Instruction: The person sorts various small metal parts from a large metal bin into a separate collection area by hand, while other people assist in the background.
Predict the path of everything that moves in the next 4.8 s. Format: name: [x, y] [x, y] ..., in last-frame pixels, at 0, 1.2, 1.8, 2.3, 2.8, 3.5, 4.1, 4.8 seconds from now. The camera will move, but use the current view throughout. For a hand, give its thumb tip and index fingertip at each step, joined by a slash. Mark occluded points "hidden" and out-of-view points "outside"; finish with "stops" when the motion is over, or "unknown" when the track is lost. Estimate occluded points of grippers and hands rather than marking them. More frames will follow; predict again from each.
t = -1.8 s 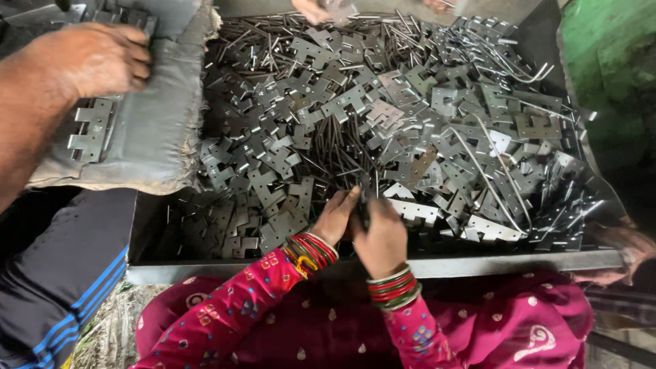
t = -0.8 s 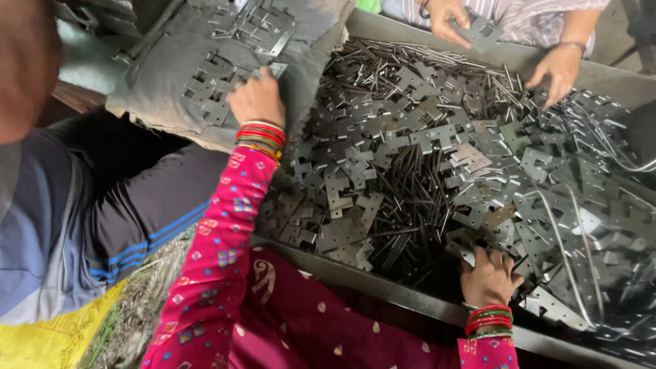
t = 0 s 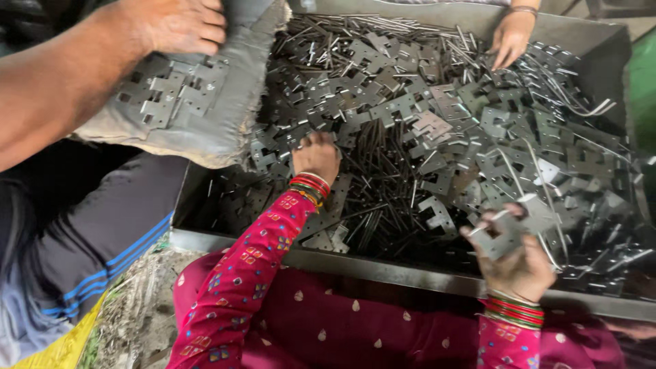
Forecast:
notched steel hinge leaf: [507, 228] [465, 240] [361, 125] [176, 43] hidden hidden hidden hidden
notched steel hinge leaf: [313, 141] [383, 165] [355, 126] [169, 44] hidden hidden hidden hidden
notched steel hinge leaf: hidden hidden hidden [436, 212] [435, 219] [431, 226] [474, 241] [242, 68]
notched steel hinge leaf: hidden hidden hidden hidden hidden [361, 142] [380, 162] [236, 71]
left hand: [331, 151]/[324, 142] [379, 158]/[383, 157] [341, 149]/[346, 134] [170, 56]/[164, 47] [336, 142]/[325, 138] [349, 135]/[345, 134] [378, 156]/[387, 149] [231, 93]/[231, 81]
right hand: [525, 237]/[509, 210] [467, 228]/[453, 218] [437, 221]/[455, 216] [429, 226]/[451, 211] [436, 229]/[446, 225] [414, 237]/[432, 224] [480, 224]/[468, 214] [461, 224]/[478, 213]

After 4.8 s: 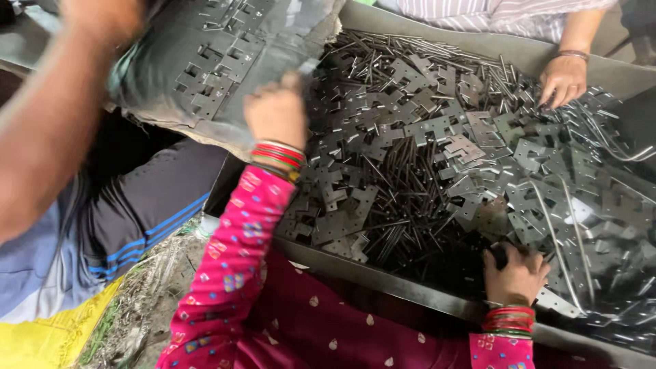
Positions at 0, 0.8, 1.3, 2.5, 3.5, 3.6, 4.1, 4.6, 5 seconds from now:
notched steel hinge leaf: [502, 251] [544, 262] [437, 230] [446, 231] hidden hidden hidden hidden hidden
notched steel hinge leaf: hidden hidden hidden hidden [510, 237] [505, 236] [573, 288] [448, 222] [498, 246]
left hand: [287, 93]/[289, 82] [374, 197]/[367, 188] [378, 203]/[369, 185] [429, 249]/[434, 222] [377, 186]/[368, 178] [372, 205]/[371, 204] [377, 199]/[383, 189] [361, 181]/[362, 180] [389, 154]/[389, 151]
right hand: [488, 254]/[507, 246] [616, 285]/[557, 258] [431, 243]/[442, 233] [455, 236]/[434, 230] [499, 254]/[509, 256] [502, 257]/[514, 260] [627, 279]/[600, 272] [435, 222]/[452, 231] [508, 242]/[506, 240]

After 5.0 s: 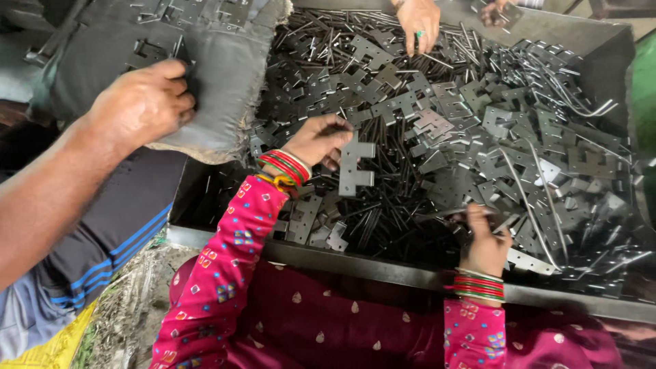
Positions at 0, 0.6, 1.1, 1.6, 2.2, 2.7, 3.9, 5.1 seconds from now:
notched steel hinge leaf: [466, 215] [408, 206] [379, 154] [212, 54] [189, 86] [189, 86] [189, 86] hidden
notched steel hinge leaf: [356, 164] [400, 203] [373, 153] [204, 56] [177, 79] [177, 79] [177, 79] hidden
notched steel hinge leaf: hidden hidden hidden hidden [477, 192] [451, 232] [411, 206] hidden
left hand: [349, 137]/[350, 133] [394, 214]/[390, 189] [362, 172]/[371, 139] [228, 78]/[224, 47] [314, 129]/[306, 125] [308, 155]/[306, 154] [397, 230]/[402, 196] [320, 159]/[319, 155]
right hand: [475, 209]/[474, 207] [423, 206]/[414, 201] [472, 197]/[499, 196] [479, 196]/[501, 197] [466, 200]/[484, 195] [476, 207]/[459, 202] [426, 199]/[403, 198] [454, 198]/[458, 198]

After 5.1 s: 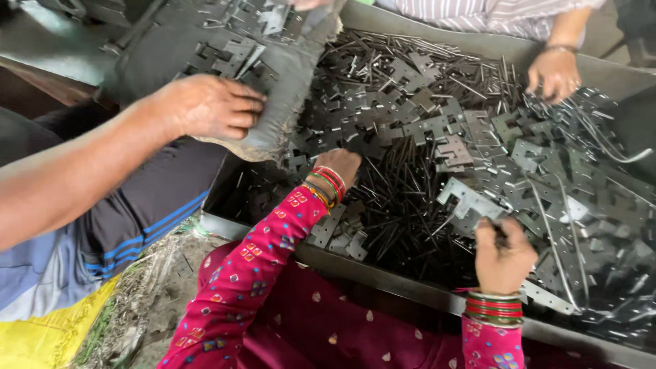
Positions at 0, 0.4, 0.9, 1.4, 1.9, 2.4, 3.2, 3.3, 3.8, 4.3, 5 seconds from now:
notched steel hinge leaf: [469, 200] [545, 261] [471, 209] [471, 250] [379, 119] [261, 94] stops
notched steel hinge leaf: hidden hidden [386, 180] [406, 167] [373, 120] [247, 87] stops
notched steel hinge leaf: hidden hidden hidden hidden hidden [467, 183] [498, 253] [482, 219] [479, 214] [417, 200] [448, 231]
notched steel hinge leaf: hidden hidden hidden hidden hidden hidden hidden hidden [391, 146] [396, 171] [421, 193]
left hand: [354, 171]/[352, 167] [352, 168]/[353, 163] [376, 175]/[373, 170] [408, 168]/[413, 160] [360, 144]/[366, 125] [323, 105]/[308, 79] [377, 160]/[378, 154] [385, 159]/[383, 152] [380, 123]/[384, 128] [398, 164]/[400, 160] [437, 204]/[427, 185]
right hand: [485, 225]/[489, 226] [547, 268]/[545, 256] [455, 202]/[468, 201] [466, 242]/[467, 227] [450, 196]/[469, 176] [460, 199]/[464, 175] [508, 244]/[497, 229] [466, 217]/[457, 208] [465, 207]/[466, 203] [416, 212]/[425, 201] [461, 220]/[451, 209]

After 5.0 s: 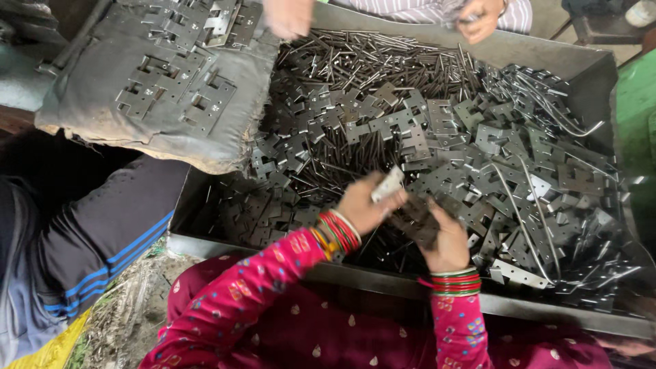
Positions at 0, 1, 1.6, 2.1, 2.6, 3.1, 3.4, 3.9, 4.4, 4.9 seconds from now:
notched steel hinge leaf: [418, 220] [292, 78] [173, 46] hidden hidden hidden hidden hidden hidden hidden
notched steel hinge leaf: [387, 187] [286, 80] [165, 48] hidden hidden hidden hidden hidden hidden hidden
notched steel hinge leaf: hidden [470, 201] [491, 227] [503, 252] [365, 197] [467, 225] [407, 209] [226, 66] [178, 99] [178, 99]
notched steel hinge leaf: hidden hidden hidden hidden [325, 158] [358, 148] [398, 210] [218, 68] [163, 95] [163, 95]
notched steel hinge leaf: hidden hidden hidden hidden hidden hidden hidden hidden [456, 180] [479, 235]
left hand: [403, 196]/[393, 178] [276, 106]/[276, 95] [189, 81]/[169, 53] [305, 160]/[307, 159] [321, 144]/[318, 137] [339, 154]/[347, 133] [406, 229]/[399, 196] [215, 90]/[214, 77] [316, 138]/[305, 127] [332, 206]/[330, 202]
right hand: [430, 208]/[419, 198] [468, 205]/[480, 205] [474, 225]/[482, 227] [541, 235]/[513, 214] [361, 207]/[371, 199] [483, 207]/[470, 205] [411, 225]/[418, 201] [439, 185]/[446, 164] [443, 186]/[451, 183] [503, 217]/[489, 205]

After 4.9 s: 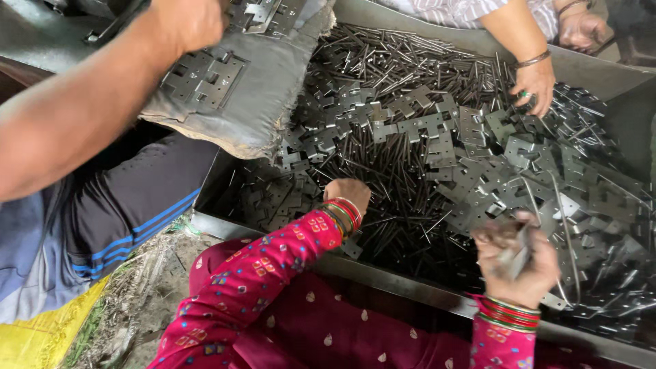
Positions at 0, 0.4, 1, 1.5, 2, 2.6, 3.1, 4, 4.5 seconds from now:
notched steel hinge leaf: [510, 249] [393, 216] [455, 244] [377, 115] [245, 66] [241, 85] [241, 85] [241, 85] hidden
notched steel hinge leaf: hidden hidden [406, 170] [369, 116] [233, 66] [227, 80] [227, 80] [227, 80] hidden
notched steel hinge leaf: hidden hidden hidden hidden [470, 188] [488, 237] [409, 192] [421, 211] [208, 37]
notched steel hinge leaf: hidden hidden hidden hidden hidden hidden [385, 169] [414, 214] [199, 38]
left hand: [354, 205]/[352, 200] [358, 196]/[354, 186] [401, 181]/[402, 158] [354, 139]/[358, 123] [288, 92]/[265, 56] [364, 226]/[363, 225] [380, 159]/[378, 149] [414, 226]/[410, 201] [214, 55]/[211, 42]
right hand: [537, 233]/[523, 220] [395, 227]/[399, 214] [474, 226]/[458, 218] [439, 203]/[458, 186] [451, 200]/[456, 189] [519, 224]/[502, 218] [406, 207]/[417, 196] [426, 211]/[416, 205] [473, 214]/[478, 197]

